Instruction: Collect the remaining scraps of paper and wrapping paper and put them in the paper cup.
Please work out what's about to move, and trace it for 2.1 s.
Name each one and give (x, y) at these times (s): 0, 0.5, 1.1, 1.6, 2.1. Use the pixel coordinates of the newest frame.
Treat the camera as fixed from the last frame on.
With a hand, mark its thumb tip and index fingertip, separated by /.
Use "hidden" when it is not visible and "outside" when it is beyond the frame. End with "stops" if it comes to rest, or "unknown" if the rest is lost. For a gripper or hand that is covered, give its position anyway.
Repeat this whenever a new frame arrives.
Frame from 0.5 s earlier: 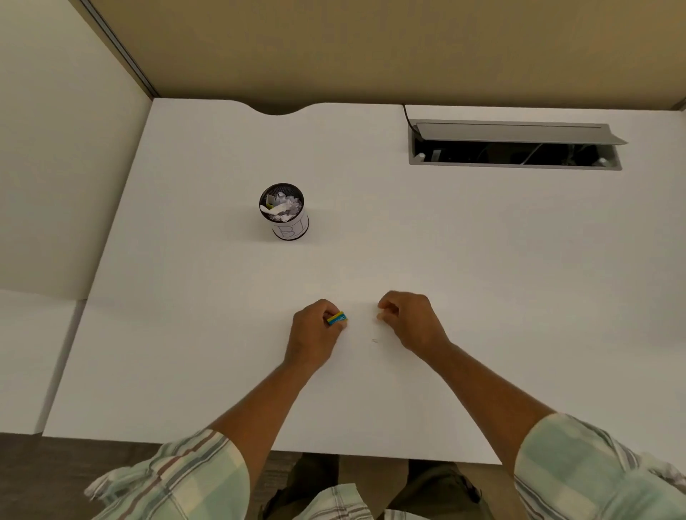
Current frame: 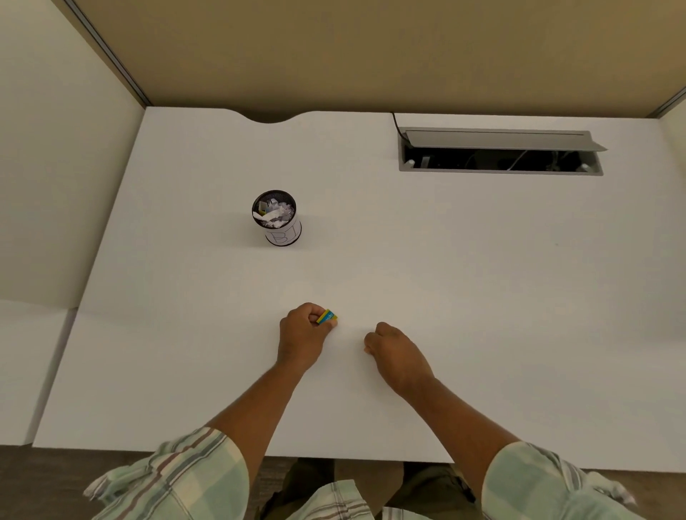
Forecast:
colorful striped wrapper: (327, 317) (319, 313) (268, 204) stops
left hand: (336, 320)/(327, 319) (327, 316)/(320, 312) (275, 207)/(265, 200) (272, 215)/(261, 201) (271, 216)/(249, 195)
right hand: (372, 345)/(377, 352) (365, 308)/(364, 314) (286, 193)/(287, 197) (288, 205)/(284, 203) (290, 197)/(289, 195)

